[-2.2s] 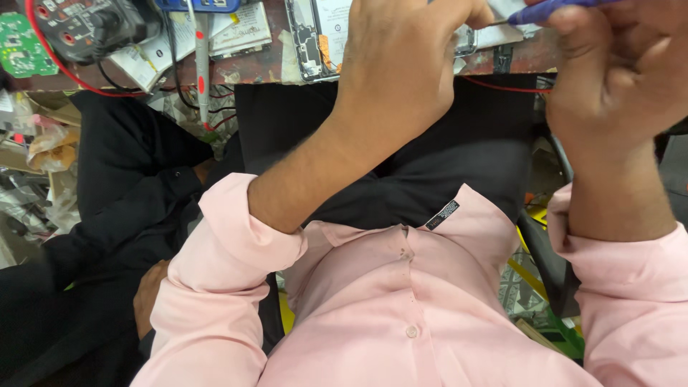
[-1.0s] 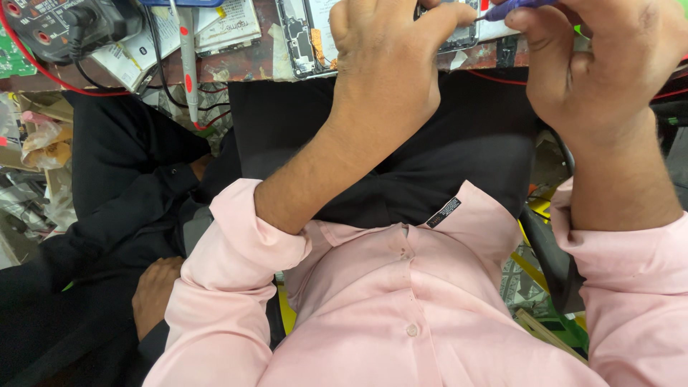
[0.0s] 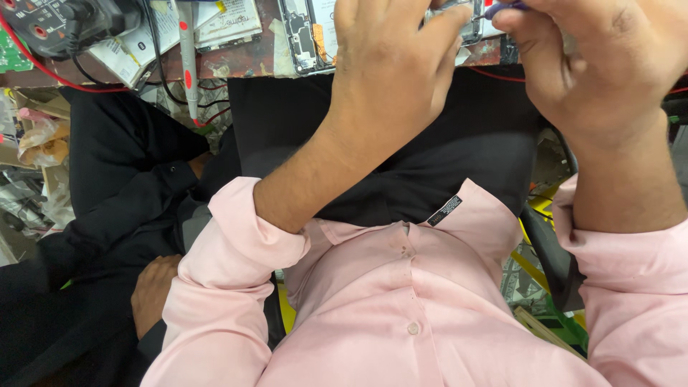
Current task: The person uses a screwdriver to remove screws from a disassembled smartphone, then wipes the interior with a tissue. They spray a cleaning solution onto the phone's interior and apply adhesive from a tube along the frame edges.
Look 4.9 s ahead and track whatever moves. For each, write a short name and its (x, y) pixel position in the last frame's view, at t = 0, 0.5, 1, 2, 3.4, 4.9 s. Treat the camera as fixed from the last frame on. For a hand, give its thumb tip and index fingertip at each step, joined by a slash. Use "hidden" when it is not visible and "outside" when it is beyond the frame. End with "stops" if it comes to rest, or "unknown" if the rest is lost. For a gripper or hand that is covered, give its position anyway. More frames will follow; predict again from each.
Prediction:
blue precision screwdriver: (507, 8) (509, 5) (508, 7) (515, 7) (509, 11) (555, 39)
left hand: (450, 40)/(464, 8) (468, 44)/(461, 11) (469, 43)/(462, 15) (473, 45)/(463, 16) (445, 68)/(459, 30) (443, 69)/(444, 39)
right hand: (542, 22)/(544, 7) (544, 10)/outside (566, 18)/outside (573, 18)/outside (563, 32)/outside (562, 50)/(573, 34)

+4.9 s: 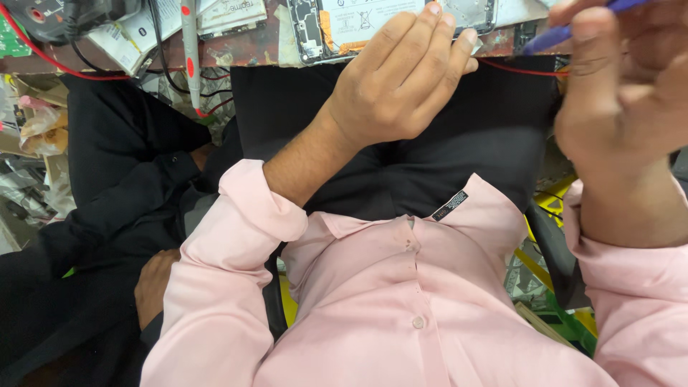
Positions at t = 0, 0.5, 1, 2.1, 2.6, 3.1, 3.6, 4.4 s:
blue precision screwdriver: (570, 30) (536, 60) (506, 86) (526, 51) (526, 48) (525, 45) (518, 33) (517, 33)
left hand: (452, 61)/(454, 29) (454, 61)/(456, 25) (461, 58)/(453, 30) (407, 59)/(432, 37) (411, 63)/(438, 33) (422, 71)/(435, 17) (421, 72)/(435, 22) (402, 61)/(415, 59)
right hand: (576, 42)/(589, 26) (540, 45)/(503, 12) (540, 41)/(520, 19) (504, 37)/outside (489, 48)/outside (493, 37)/outside (498, 36)/outside (505, 37)/outside

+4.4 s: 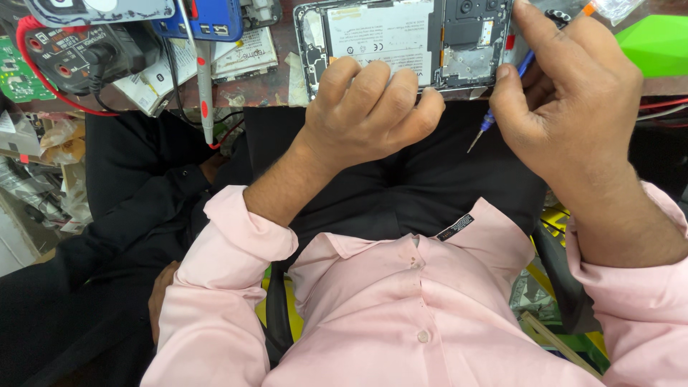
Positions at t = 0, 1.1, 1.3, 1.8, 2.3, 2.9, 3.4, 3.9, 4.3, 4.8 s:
blue precision screwdriver: (523, 67) (523, 66) (522, 65) (522, 63) (537, 82) (582, 72) (562, 70) (550, 77) (531, 93) (547, 89)
left hand: (409, 91)/(421, 90) (407, 97)/(428, 84) (414, 101)/(428, 81) (426, 104)/(422, 83) (405, 98)/(419, 78) (409, 98)/(430, 75) (412, 94)/(430, 73) (412, 97)/(430, 73) (412, 95)/(431, 74) (416, 93)/(430, 70)
right hand: (511, 69)/(520, 14) (508, 70)/(518, 16) (508, 70)/(517, 15) (516, 70)/(516, 11) (523, 77)/(538, 41) (558, 68)/(601, 53) (537, 70)/(649, 47) (520, 74)/(628, 60) (500, 88)/(561, 98) (527, 83)/(621, 87)

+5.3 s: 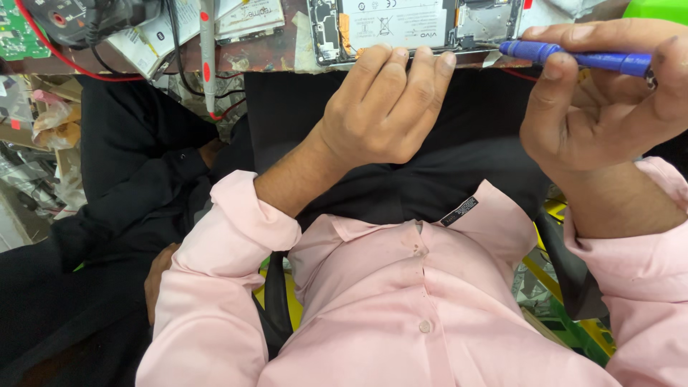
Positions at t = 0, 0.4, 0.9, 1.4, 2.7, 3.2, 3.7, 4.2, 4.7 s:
blue precision screwdriver: (581, 58) (578, 59) (567, 60) (551, 53) (523, 32) (515, 33) (508, 27) (530, 26) (582, 32)
left hand: (422, 71)/(439, 50) (425, 73)/(436, 51) (435, 60)/(443, 39) (430, 62)/(450, 40) (415, 64)/(443, 40) (428, 62)/(449, 39) (430, 61)/(440, 47) (433, 66)/(424, 77) (424, 67)/(443, 54)
right hand: (553, 54)/(678, 40) (549, 57)/(672, 32) (542, 56)/(653, 46) (526, 52)/(633, 36) (498, 50)/outside (504, 48)/(575, 5) (509, 44)/(539, 25) (509, 44)/(522, 38) (522, 48)/(541, 39)

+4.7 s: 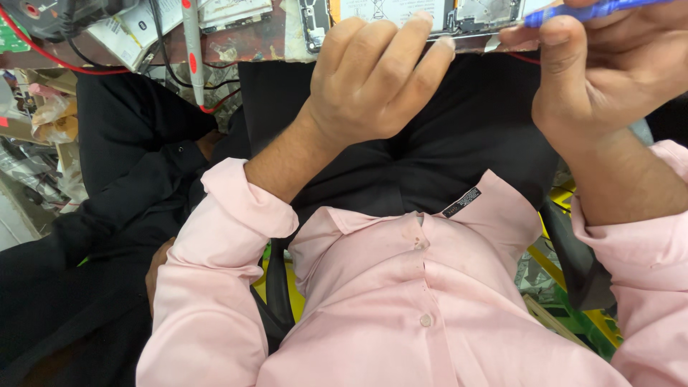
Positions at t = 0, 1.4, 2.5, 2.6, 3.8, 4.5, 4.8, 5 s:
blue precision screwdriver: (591, 11) (539, 75) (491, 136) (485, 145) (492, 125) (487, 113) stops
left hand: (423, 53)/(442, 38) (443, 98)/(425, 80) (416, 79)/(393, 98) (416, 80)/(391, 101) outside outside unknown
right hand: (527, 30)/(547, 19) (485, 65)/(529, 53) (425, 124)/(424, 113) (422, 129)/(423, 128) (443, 132)/(443, 116) (438, 123)/(439, 107) stops

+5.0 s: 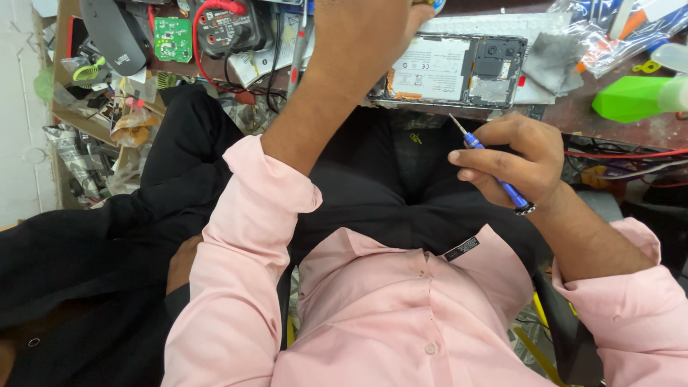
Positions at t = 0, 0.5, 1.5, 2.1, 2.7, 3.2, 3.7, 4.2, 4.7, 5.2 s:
blue precision screwdriver: (493, 168) (501, 162) (470, 202) (519, 157) (489, 202) (490, 203) (491, 201) (502, 193) (534, 178) (532, 168)
round yellow tin of brown flux paste: hidden hidden (411, 138) (424, 141) (430, 143) (433, 148) (434, 148) (440, 147) (419, 106) (433, 117)
right hand: (451, 169)/(455, 155) (461, 154)/(466, 142) (456, 192)/(461, 199) (490, 139)/(513, 130) (453, 175)/(479, 176) (452, 172)/(479, 177) (452, 172)/(479, 177) (468, 172)/(494, 171) (507, 157)/(531, 154) (510, 169)/(506, 147)

